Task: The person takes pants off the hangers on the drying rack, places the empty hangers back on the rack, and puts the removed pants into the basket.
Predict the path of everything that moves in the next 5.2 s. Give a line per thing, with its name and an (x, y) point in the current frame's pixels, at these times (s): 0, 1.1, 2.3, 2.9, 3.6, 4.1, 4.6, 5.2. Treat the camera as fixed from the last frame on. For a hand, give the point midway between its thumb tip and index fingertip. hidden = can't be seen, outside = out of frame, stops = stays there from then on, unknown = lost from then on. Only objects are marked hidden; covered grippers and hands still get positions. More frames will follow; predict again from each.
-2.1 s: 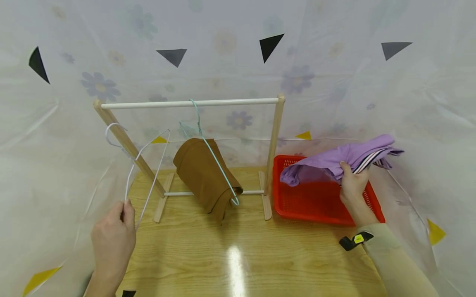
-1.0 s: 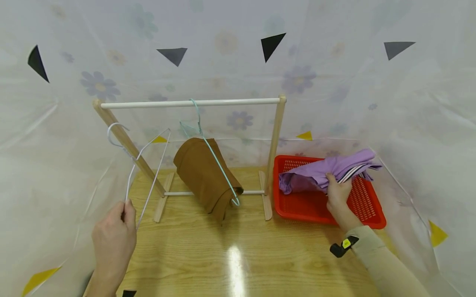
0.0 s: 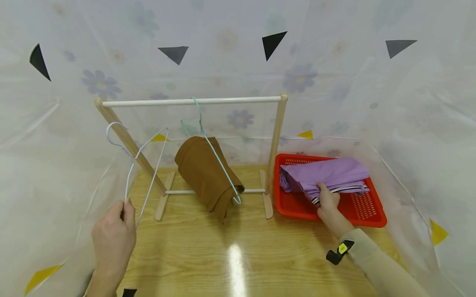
purple pants with striped trim: (325, 177) (320, 180) (316, 188) stops
right hand: (324, 182) (323, 189) (312, 172) (302, 167) (296, 185) (295, 191) (295, 192) (306, 186)

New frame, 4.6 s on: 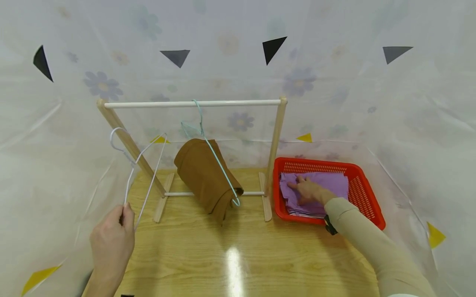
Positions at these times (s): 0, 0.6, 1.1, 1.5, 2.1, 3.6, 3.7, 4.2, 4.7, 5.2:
right hand: (294, 194) (305, 189) (321, 188) (321, 192) (319, 197) (304, 166) (302, 166) (293, 163) (283, 158) (278, 151)

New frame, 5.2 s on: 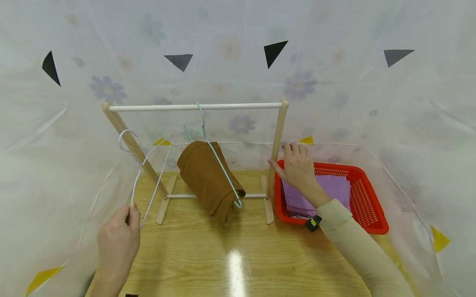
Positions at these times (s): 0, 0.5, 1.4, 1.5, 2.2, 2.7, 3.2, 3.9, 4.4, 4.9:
white wire hanger: (146, 168) (147, 168) (146, 169) (146, 168) (145, 164) (144, 151) (144, 143) (146, 140) (148, 144) (149, 146)
left hand: (134, 217) (135, 218) (134, 217) (135, 217) (133, 211) (131, 196) (133, 184) (134, 177) (136, 179) (137, 182)

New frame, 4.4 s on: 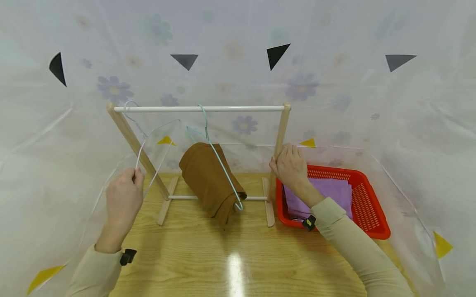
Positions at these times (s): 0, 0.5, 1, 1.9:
white wire hanger: (152, 144) (153, 147) (153, 147) (144, 151)
left hand: (139, 179) (140, 182) (139, 182) (145, 167)

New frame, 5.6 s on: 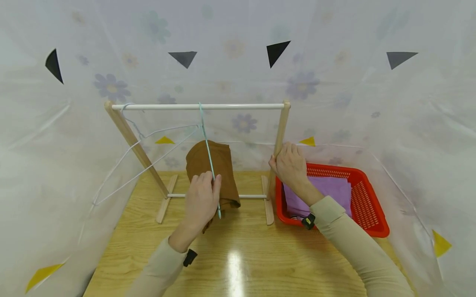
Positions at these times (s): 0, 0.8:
left hand: (218, 184) (204, 188)

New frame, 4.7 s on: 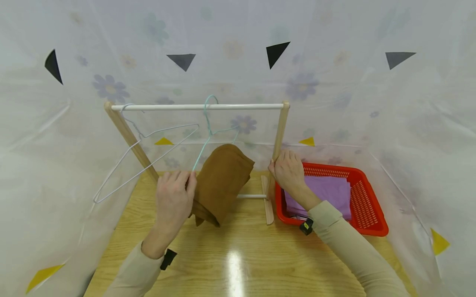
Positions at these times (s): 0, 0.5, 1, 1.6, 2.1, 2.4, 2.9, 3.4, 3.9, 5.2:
brown pants: (221, 182) (223, 182) (223, 183) (222, 188) (220, 188) (220, 189) (221, 191) (224, 190) (226, 189) (231, 186)
left hand: (194, 177) (194, 178) (189, 183) (188, 189) (186, 191) (185, 193) (187, 195) (190, 196) (194, 196) (196, 195)
right hand: (280, 160) (280, 160) (279, 161) (280, 162) (280, 173) (275, 180) (253, 193) (243, 189) (242, 187) (248, 183)

